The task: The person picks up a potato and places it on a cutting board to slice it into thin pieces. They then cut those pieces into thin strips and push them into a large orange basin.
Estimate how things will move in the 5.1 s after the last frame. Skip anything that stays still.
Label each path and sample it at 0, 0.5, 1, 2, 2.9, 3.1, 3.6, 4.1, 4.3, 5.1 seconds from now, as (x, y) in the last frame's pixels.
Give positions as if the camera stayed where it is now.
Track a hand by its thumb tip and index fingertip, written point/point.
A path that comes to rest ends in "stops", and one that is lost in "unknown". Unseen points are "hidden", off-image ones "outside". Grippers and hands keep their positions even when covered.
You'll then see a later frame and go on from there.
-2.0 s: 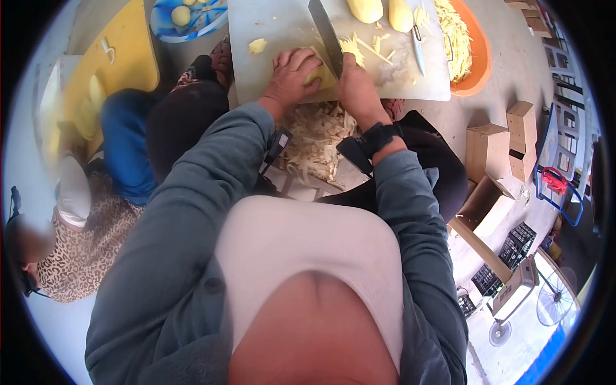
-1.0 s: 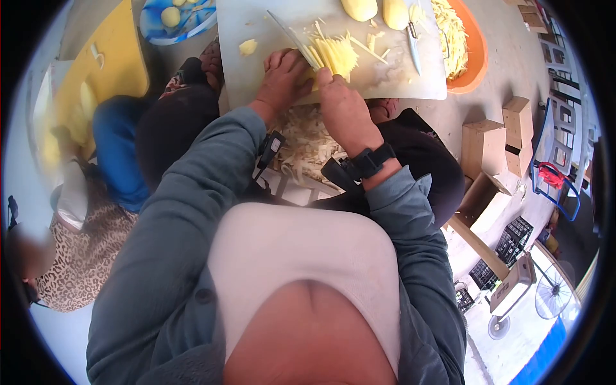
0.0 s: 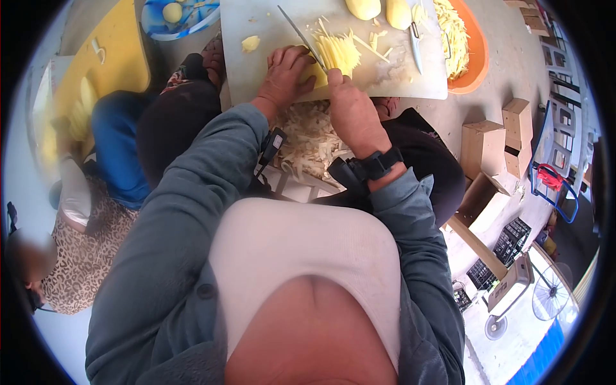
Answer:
steel cleaver: (305, 41) (303, 36) (307, 38) (317, 40) (311, 42) (304, 42) (292, 48) stops
stack of potato slices: (312, 70) (309, 70) (312, 70) (309, 71) (304, 71) (301, 71) (295, 69) stops
left hand: (310, 79)/(313, 59) (311, 78)/(314, 59) (309, 79)/(312, 60) (308, 78)/(312, 60) (304, 90)/(309, 67) stops
right hand: (341, 96)/(337, 82) (331, 88)/(330, 75) (339, 97)/(339, 86) (336, 77)/(336, 69) (329, 81)/(333, 71) (329, 85)/(331, 75) (327, 105)/(326, 94) (322, 102)/(324, 94) stops

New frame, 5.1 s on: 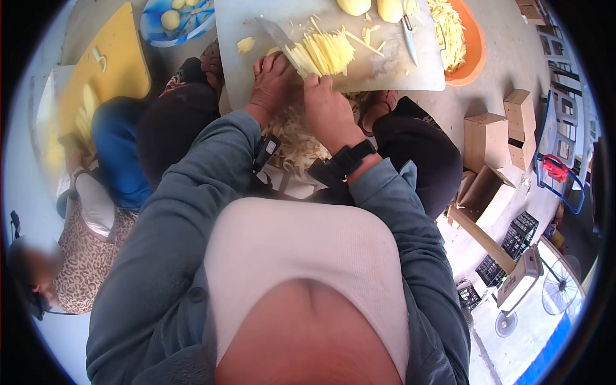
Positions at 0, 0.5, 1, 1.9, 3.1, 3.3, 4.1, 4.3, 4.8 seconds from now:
steel cleaver: (287, 47) (307, 39) (291, 48) (286, 42) (287, 45) (284, 41) (299, 41) (302, 33) (333, 11)
stack of potato slices: (286, 64) (296, 66) (291, 67) (287, 62) (287, 62) (286, 61) (295, 70) (297, 72) (302, 72)
left hand: (301, 85)/(300, 60) (302, 89)/(303, 64) (303, 86)/(302, 62) (299, 87)/(299, 62) (301, 85)/(297, 60) (299, 86)/(296, 62) (302, 86)/(302, 64) (301, 83)/(301, 62) outside/(327, 15)
right hand: (315, 98)/(317, 89) (328, 82)/(328, 70) (325, 100)/(324, 91) (316, 88)/(317, 76) (314, 92)/(315, 83) (312, 87)/(312, 77) (327, 79)/(326, 69) (329, 73)/(330, 63) (345, 52)/(340, 42)

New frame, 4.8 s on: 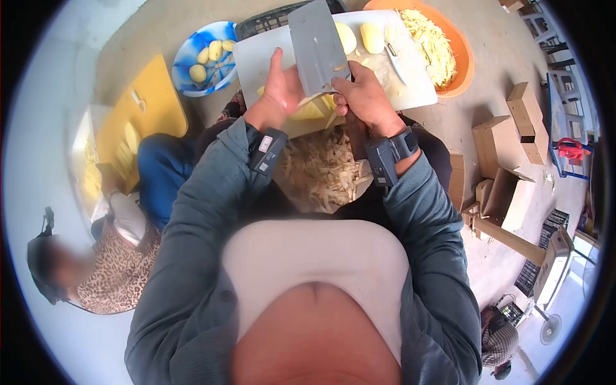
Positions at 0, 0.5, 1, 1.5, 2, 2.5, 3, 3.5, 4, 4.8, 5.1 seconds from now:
steel cleaver: (321, 53) (325, 44) (347, 41) (366, 49) (333, 69) (310, 83) (307, 83) (304, 86) (301, 83) (289, 83) (289, 89)
stack of potato slices: (308, 110) (308, 110) (308, 110) (308, 110) (308, 110) (306, 103) (307, 103) (308, 107) (306, 105) (299, 102) (297, 103)
handful of potato strips: hidden hidden (301, 59) (326, 65) stops
left hand: (282, 49)/(320, 57) (309, 42)/(322, 44) (308, 50)/(312, 53) (328, 66)/(330, 68) (304, 79)/(289, 65) (318, 118)/(292, 85) (318, 117)/(294, 84) (321, 119)/(299, 87) (317, 117)/(296, 85) (302, 111)/(301, 97) (304, 113)/(300, 95)
right hand: (335, 83)/(332, 76) (340, 65)/(337, 62) (359, 59)/(356, 59) (374, 61)/(371, 61) (354, 87)/(354, 82) (334, 113)/(335, 103) (333, 112)/(333, 103) (329, 118)/(329, 108) (325, 114)/(325, 105) (321, 123)/(319, 112) (320, 131)/(316, 117)

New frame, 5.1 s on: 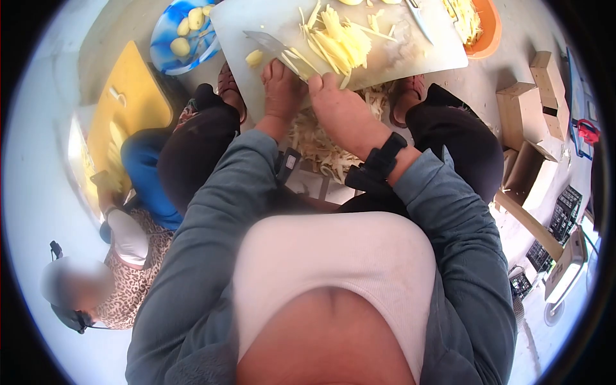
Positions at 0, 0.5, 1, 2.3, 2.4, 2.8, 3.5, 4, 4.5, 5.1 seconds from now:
steel cleaver: (282, 55) (284, 54) (283, 54) (284, 54) (283, 54) (282, 53) (284, 50) (287, 55) (285, 55) (292, 44)
right hand: (327, 105)/(322, 88) (325, 107)/(321, 91) (323, 107)/(321, 88) (330, 105)/(324, 88) (327, 106)/(324, 90) (322, 105)/(319, 90) (330, 100)/(326, 86) (326, 106)/(326, 95) (325, 107)/(323, 94) (334, 93)/(329, 80)

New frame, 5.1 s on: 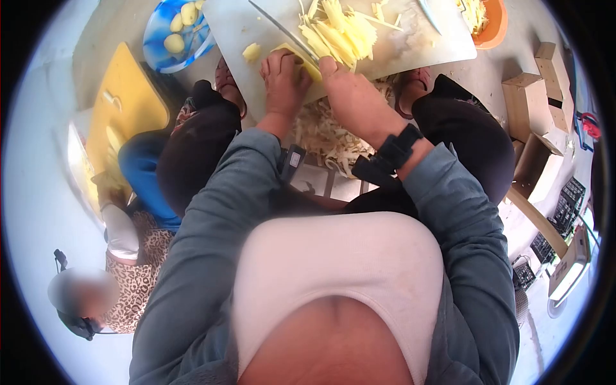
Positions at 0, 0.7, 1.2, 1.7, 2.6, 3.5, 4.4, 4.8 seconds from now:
steel cleaver: (289, 35) (276, 39) (296, 36) (288, 45) (282, 43) (269, 42) (271, 46) (265, 47)
stack of potato slices: (301, 62) (294, 61) (297, 65) (291, 66) (291, 64) (288, 66) (292, 69) (285, 70)
left hand: (303, 71)/(299, 60) (301, 70)/(294, 58) (304, 74)/(290, 55) (301, 79)/(276, 51) (303, 75)/(279, 49) (298, 78)/(288, 61) stops
right hand: (336, 87)/(330, 73) (322, 88)/(316, 74) (334, 76)/(330, 65) (330, 83)/(326, 73) (326, 85)/(320, 73) (320, 81)/(312, 67) (322, 84)/(315, 72) (313, 87)/(306, 75)

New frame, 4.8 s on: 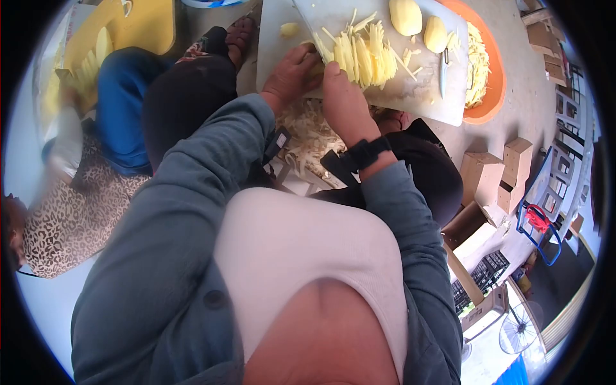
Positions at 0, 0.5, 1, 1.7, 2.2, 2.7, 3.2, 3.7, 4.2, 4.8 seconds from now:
steel cleaver: (314, 35) (320, 36) (315, 30) (315, 35) (322, 31) (315, 34) (328, 35) (325, 36) stops
left hand: (320, 74)/(321, 56) (319, 75)/(322, 57) (319, 75)/(321, 56) (319, 74)/(318, 57) (318, 75)/(319, 58) (319, 73)/(319, 56) (318, 74)/(319, 55) (321, 69)/(315, 38) (321, 82)/(317, 53) (321, 81)/(317, 55)
right hand: (333, 90)/(333, 77) (343, 91)/(344, 79) (335, 84)/(336, 74) (337, 91)/(337, 82) (337, 81)/(342, 74) (338, 90)/(337, 81) (339, 82)/(342, 72) (341, 80)/(342, 72) (341, 79)/(342, 72) (342, 83)/(342, 76)

